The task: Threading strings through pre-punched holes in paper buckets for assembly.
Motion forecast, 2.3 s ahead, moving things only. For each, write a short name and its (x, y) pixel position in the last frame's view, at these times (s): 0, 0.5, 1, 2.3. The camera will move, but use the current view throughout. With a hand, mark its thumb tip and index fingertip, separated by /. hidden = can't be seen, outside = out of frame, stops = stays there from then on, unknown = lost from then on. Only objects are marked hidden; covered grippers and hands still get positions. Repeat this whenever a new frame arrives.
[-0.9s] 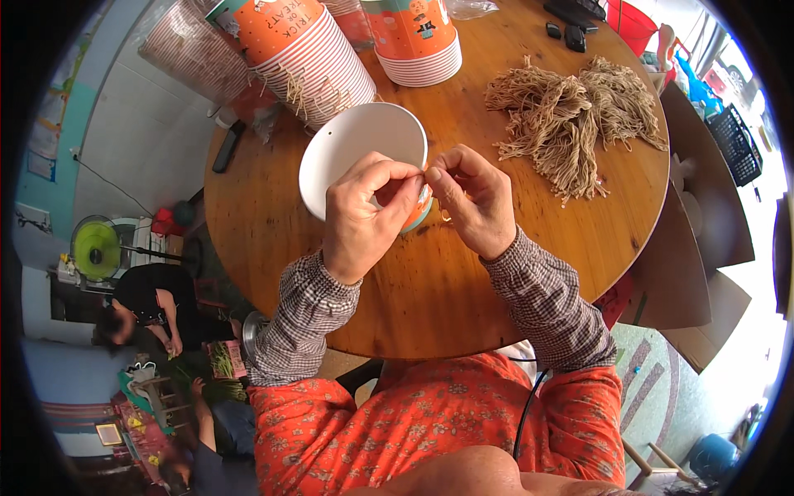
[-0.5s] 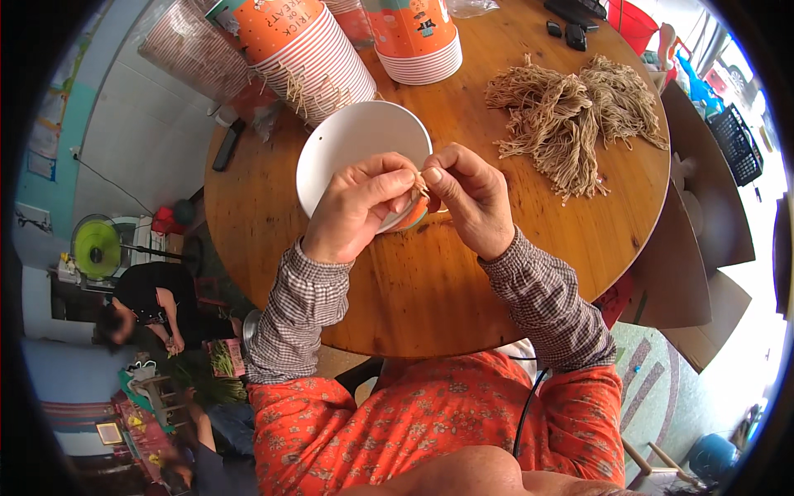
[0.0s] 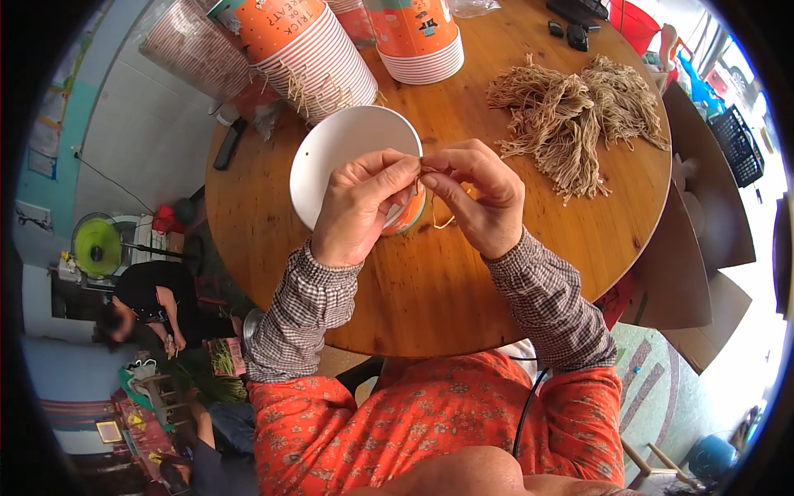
orange paper bucket with white interior: (357, 171) (372, 166) stops
tan twine string: (429, 195) (439, 186) (440, 174) (519, 138)
left hand: (403, 159)/(417, 166) (410, 167)/(417, 170) (415, 177)/(409, 184) (405, 215)/(399, 218)
right hand: (426, 180)/(429, 159) (437, 166)/(439, 161) (442, 155)/(446, 152) (555, 115)/(558, 99)

